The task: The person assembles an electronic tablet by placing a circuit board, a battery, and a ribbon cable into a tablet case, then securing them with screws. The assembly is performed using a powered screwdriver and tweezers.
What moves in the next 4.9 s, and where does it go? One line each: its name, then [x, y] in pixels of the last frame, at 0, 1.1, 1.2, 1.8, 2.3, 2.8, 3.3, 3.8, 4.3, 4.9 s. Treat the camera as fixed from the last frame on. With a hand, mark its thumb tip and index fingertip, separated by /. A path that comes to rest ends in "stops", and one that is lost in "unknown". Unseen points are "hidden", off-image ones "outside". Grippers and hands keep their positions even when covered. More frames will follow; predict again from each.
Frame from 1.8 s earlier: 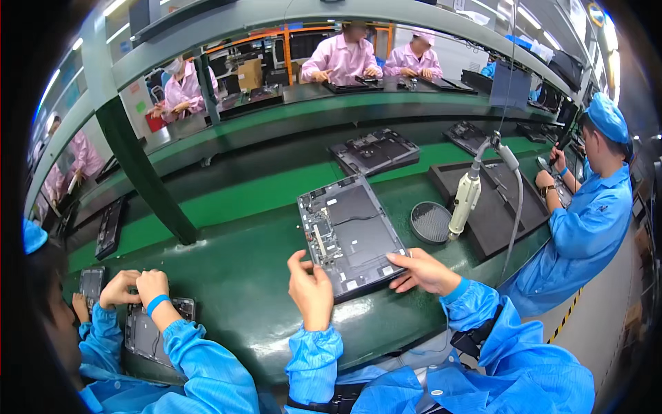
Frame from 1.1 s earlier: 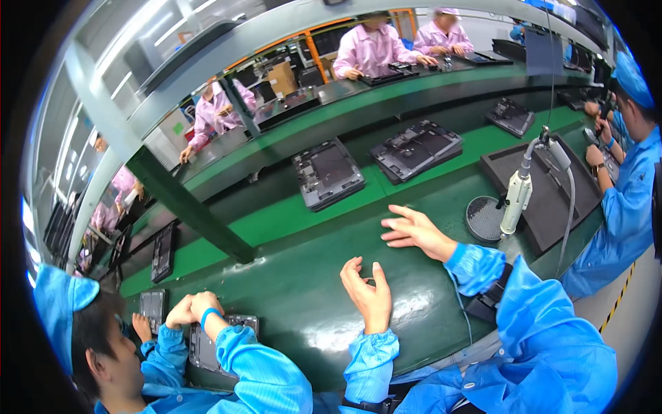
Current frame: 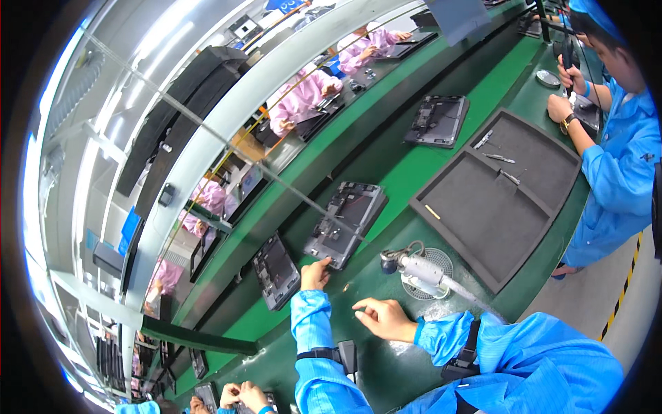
open gray tablet case: [345, 225] [367, 329] [368, 330] [377, 327] stops
cream powered screwdriver: [422, 273] [422, 273] [422, 273] [422, 273] [422, 273] [422, 273] [422, 273] [422, 273] [420, 272] [436, 253]
small black wired speaker module: hidden [381, 339] [381, 339] [399, 341] [396, 350] [378, 368] [392, 371] [395, 374] [384, 381] [386, 381]
left hand: [329, 257]/[325, 263] [393, 371]/[399, 364] [399, 373]/[405, 364] [385, 370]/[378, 369] [391, 372]/[380, 365] [382, 378]/[369, 369] [395, 381]/[383, 373] [401, 381]/[391, 371] [398, 379]/[390, 372] [393, 384]/[384, 376]
right hand: [358, 314]/[356, 308] [370, 287]/[369, 282] [370, 286]/[369, 281] [403, 340]/[399, 327] [392, 346]/[395, 339] [397, 365]/[386, 358] [393, 373]/[386, 366] [406, 369]/[403, 366] [412, 280]/[415, 265] [413, 256]/[417, 253]

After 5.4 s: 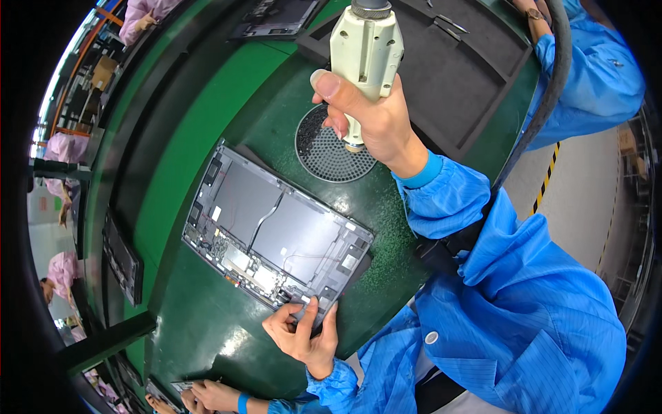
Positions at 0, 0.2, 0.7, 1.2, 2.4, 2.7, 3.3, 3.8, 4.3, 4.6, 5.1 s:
cream powered screwdriver: [364, 68] [357, 78] [301, 330] [297, 344] [393, 84] [382, 85] [408, 114] [287, 354] [295, 378] [311, 384] [323, 295]
small black wired speaker module: [322, 303] [321, 301] [321, 301] [320, 301] [323, 303] [325, 301] [322, 301] [314, 306] [315, 309] [313, 315] [321, 302]
right hand: [315, 83]/[318, 88] [316, 87]/[313, 90] [375, 334]/[297, 297] [367, 373]/[311, 316] [359, 90]/[330, 98] [346, 96]/[331, 110] [445, 68]/[346, 99] [336, 365]/[277, 317] [337, 392]/[297, 332] [339, 392]/[296, 336] [361, 292]/[287, 278]

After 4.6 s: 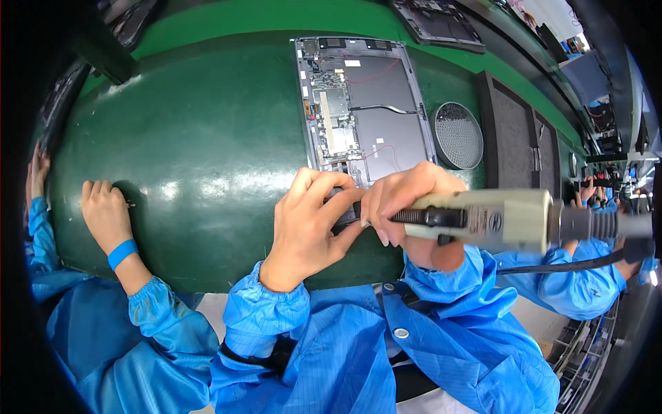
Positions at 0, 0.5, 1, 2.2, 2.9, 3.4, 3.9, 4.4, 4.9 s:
open gray tablet case: [362, 122] [362, 122] [362, 122] [369, 121] [363, 128] [377, 131] [380, 136] [380, 129] [367, 75]
open gray tablet case: [437, 23] [437, 23] [437, 23] [437, 23] [437, 23] [390, 5] outside outside outside
cream powered screwdriver: [481, 219] [503, 170] [497, 180] [515, 122] stops
small black wired speaker module: [354, 210] [372, 207] [370, 208] [375, 212] stops
left hand: [356, 221]/[360, 195] [357, 221]/[361, 199] [356, 223]/[360, 201] [346, 219]/[347, 204] [304, 167]/[299, 142] [328, 11]/[301, 14] [355, 18]/[320, 12] outside outside
right hand: [458, 268]/[381, 197] [529, 186]/[448, 146] [514, 212]/[423, 170] [431, 210]/[446, 180] [412, 192]/[418, 173] [400, 195]/[408, 171] [402, 192]/[413, 170] [407, 192]/[417, 170] [414, 141]/[416, 117]

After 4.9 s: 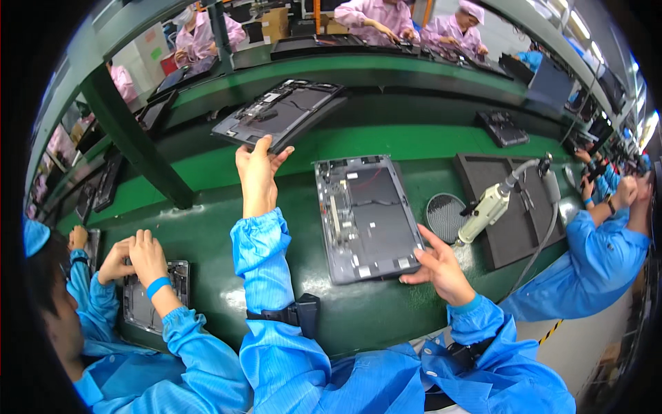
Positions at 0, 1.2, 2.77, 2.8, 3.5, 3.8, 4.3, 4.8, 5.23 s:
open gray tablet case: [368, 217] [273, 144] stops
open gray tablet case: [279, 112] [307, 194] [347, 243] [347, 243] [353, 240] stops
small black wired speaker module: hidden hidden [360, 259] [360, 259] [353, 259] [361, 271] [358, 286] [356, 300] [360, 299]
left hand: [266, 135]/[266, 140] [285, 250]/[264, 241] [305, 244]/[298, 234] [305, 244]/[298, 234] [344, 264]/[343, 260] [347, 276]/[350, 266] [347, 287]/[349, 273] [346, 276]/[346, 270] [349, 300]/[352, 293]
right hand: [414, 250]/[416, 227] [407, 230]/[399, 200] [375, 265]/[365, 252] [374, 266]/[364, 253] [373, 292]/[373, 278] [378, 261]/[378, 255] [370, 294]/[365, 280] [372, 301]/[369, 296] [373, 299]/[371, 294]

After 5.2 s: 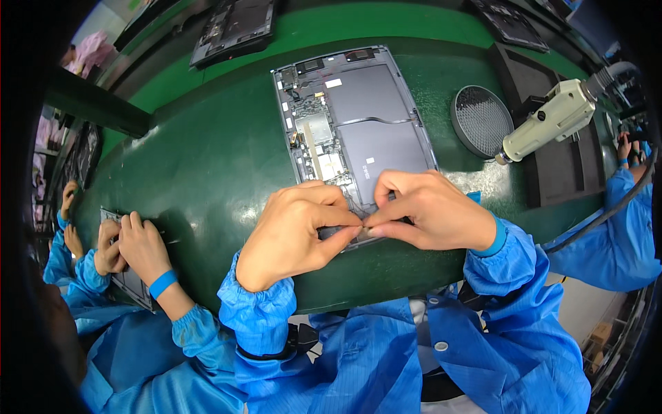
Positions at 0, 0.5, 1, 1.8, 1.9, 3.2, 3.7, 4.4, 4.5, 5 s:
cream powered screwdriver: [549, 121] [549, 121] [530, 96] [543, 90] [544, 89] [542, 95] [546, 128] [482, 191] [476, 206] [561, 104]
small black wired speaker module: [364, 231] [358, 232] [379, 221] [357, 232] [358, 231] [366, 228] stops
left hand: [348, 232]/[353, 222] [353, 252]/[365, 223] [365, 232]/[378, 212] [350, 228]/[358, 192] [349, 227]/[357, 191] [361, 224]/[364, 186] [362, 220]/[369, 183] [366, 219]/[374, 185] [366, 219]/[373, 185] [359, 218]/[365, 186]
right hand: [383, 232]/[381, 224] [434, 140]/[433, 133] [525, 70]/[497, 83] [536, 65]/[509, 65] [536, 64]/[509, 65] [534, 69]/[512, 67] [598, 134]/[502, 95] [514, 234]/[399, 183] [483, 258]/[394, 192] [582, 92]/[511, 71]

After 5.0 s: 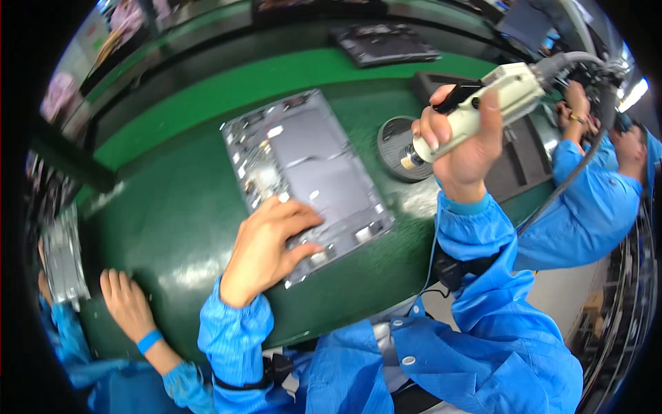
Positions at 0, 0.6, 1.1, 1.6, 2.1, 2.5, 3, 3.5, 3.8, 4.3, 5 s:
open gray tablet case: [305, 181] [305, 181] [305, 181] [305, 181] [305, 181] [305, 181] [305, 181] [307, 181] [270, 162] [203, 77] [203, 77]
cream powered screwdriver: [478, 112] [468, 107] [475, 105] [400, 197] [353, 220] [354, 249] [463, 146] [469, 140] stops
left hand: [315, 251]/[315, 221] [293, 223]/[290, 219] [297, 223]/[294, 214] [310, 212]/[306, 202] [308, 210]/[306, 200] [311, 209]/[310, 200] [294, 191]/[288, 190] [254, 178]/[241, 164] [216, 172]/[208, 169] [207, 165]/[196, 164] [257, 161]/[253, 159]
right hand: [495, 96]/[428, 96] [452, 86]/[438, 94] [467, 82]/[447, 89] [450, 201]/[331, 195] [375, 238]/[299, 222] [335, 284]/[301, 246] [454, 159]/[452, 137] [385, 206]/[380, 186] [330, 172]/[325, 177] [245, 81]/[258, 84] [337, 155]/[335, 154]

